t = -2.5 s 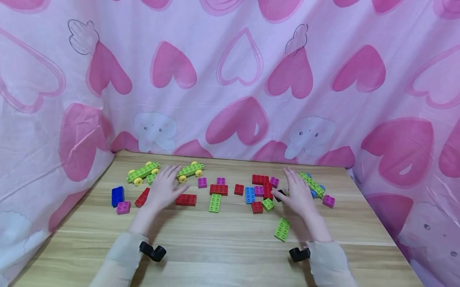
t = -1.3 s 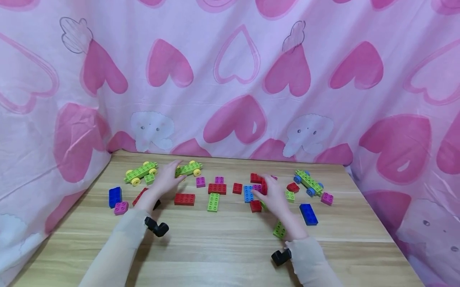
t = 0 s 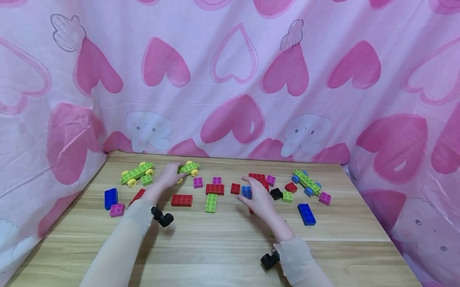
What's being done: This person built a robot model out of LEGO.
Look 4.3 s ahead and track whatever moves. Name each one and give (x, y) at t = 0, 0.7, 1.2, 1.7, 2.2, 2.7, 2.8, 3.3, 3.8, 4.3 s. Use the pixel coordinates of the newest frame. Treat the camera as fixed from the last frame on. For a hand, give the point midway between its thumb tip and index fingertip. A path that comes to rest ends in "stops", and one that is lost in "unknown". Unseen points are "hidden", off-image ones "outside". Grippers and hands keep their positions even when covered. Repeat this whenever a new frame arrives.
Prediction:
green car base with yellow wheels: (185, 170) (186, 169) (198, 181) (215, 200) (225, 216) (227, 223) (227, 224) (229, 229) (229, 231) (227, 233)
left hand: (185, 168) (188, 169) (199, 182) (217, 203) (227, 218) (228, 226) (229, 227) (231, 232) (232, 234) (231, 222)
right hand: (239, 187) (236, 188) (231, 196) (232, 203) (234, 210) (235, 219) (235, 220) (235, 224) (234, 224) (237, 220)

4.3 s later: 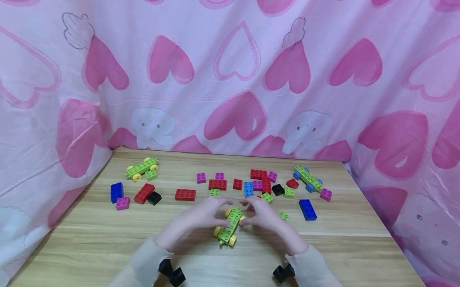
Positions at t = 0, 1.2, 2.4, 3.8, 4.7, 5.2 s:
left hand: (234, 216) (228, 226) stops
right hand: (239, 214) (234, 220) (236, 214) (256, 186) (256, 186) (255, 182)

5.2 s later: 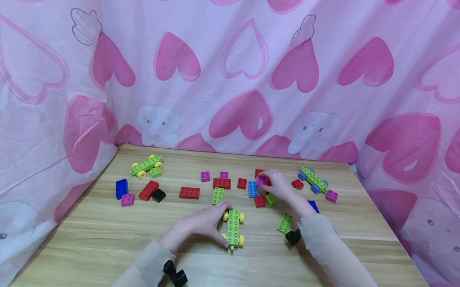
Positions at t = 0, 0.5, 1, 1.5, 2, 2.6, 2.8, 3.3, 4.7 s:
magenta square brick: (262, 181) (251, 186) (240, 202) (237, 214) (236, 216) stops
right hand: (260, 182) (250, 187) (238, 203) (235, 215) (232, 219) stops

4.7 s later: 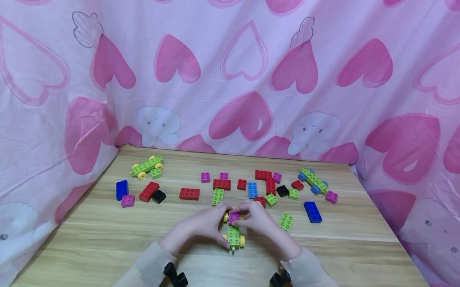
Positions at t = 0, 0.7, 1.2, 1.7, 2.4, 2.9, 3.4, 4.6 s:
left hand: (234, 230) (233, 230) (229, 222) (219, 202) (219, 202) (219, 203) (219, 202) (227, 202)

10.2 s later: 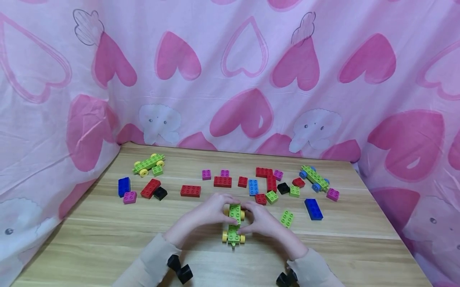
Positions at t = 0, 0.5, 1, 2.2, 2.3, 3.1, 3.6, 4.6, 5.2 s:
right hand: (237, 220) (237, 220) (237, 220) (237, 220) (236, 220) (237, 221) (246, 207) (244, 183) (242, 182)

